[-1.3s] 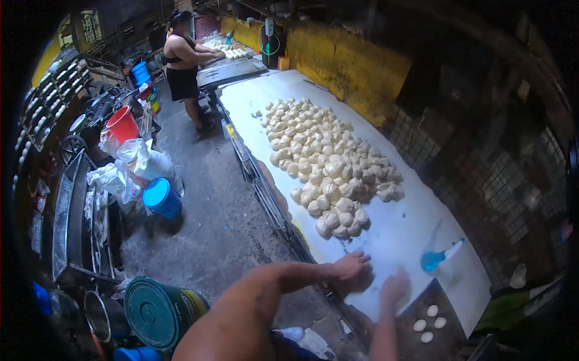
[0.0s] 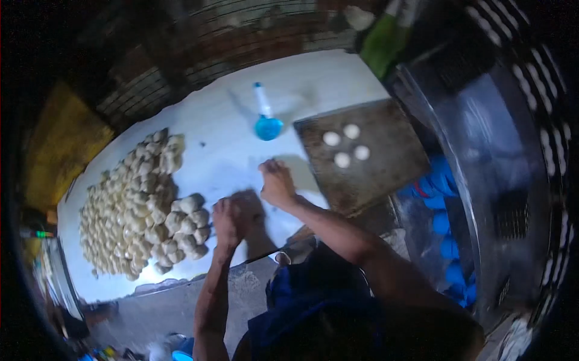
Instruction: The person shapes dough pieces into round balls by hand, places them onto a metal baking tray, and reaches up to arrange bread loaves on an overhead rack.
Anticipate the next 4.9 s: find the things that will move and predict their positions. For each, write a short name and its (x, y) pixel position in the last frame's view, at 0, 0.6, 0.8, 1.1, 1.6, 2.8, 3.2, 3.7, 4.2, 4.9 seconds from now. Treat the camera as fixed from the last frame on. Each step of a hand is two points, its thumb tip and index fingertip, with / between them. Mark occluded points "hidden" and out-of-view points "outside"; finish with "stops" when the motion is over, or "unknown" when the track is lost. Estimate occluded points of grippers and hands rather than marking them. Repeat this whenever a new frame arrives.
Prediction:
round dough ball: hidden (376, 177) (375, 177) (377, 175) (377, 177) (385, 180) (365, 191) stops
unshaped dough piece: hidden hidden hidden hidden hidden hidden (189, 217) (226, 212) (231, 234) hidden
left hand: (250, 212)/(246, 200) (364, 192)/(358, 178) (361, 190)/(354, 178) (363, 181)/(355, 166) (358, 169)/(351, 153) (357, 192)/(350, 183) (221, 210)/(216, 201) (234, 216)/(230, 211) (244, 226)/(234, 225) (254, 210)/(248, 208)
right hand: (273, 177)/(269, 166) (377, 186)/(380, 172) (379, 184)/(381, 170) (375, 174)/(377, 158) (370, 164)/(371, 146) (382, 188)/(381, 173) (366, 194)/(367, 176) (338, 219)/(339, 196) (303, 188)/(301, 172) (271, 178)/(271, 171)

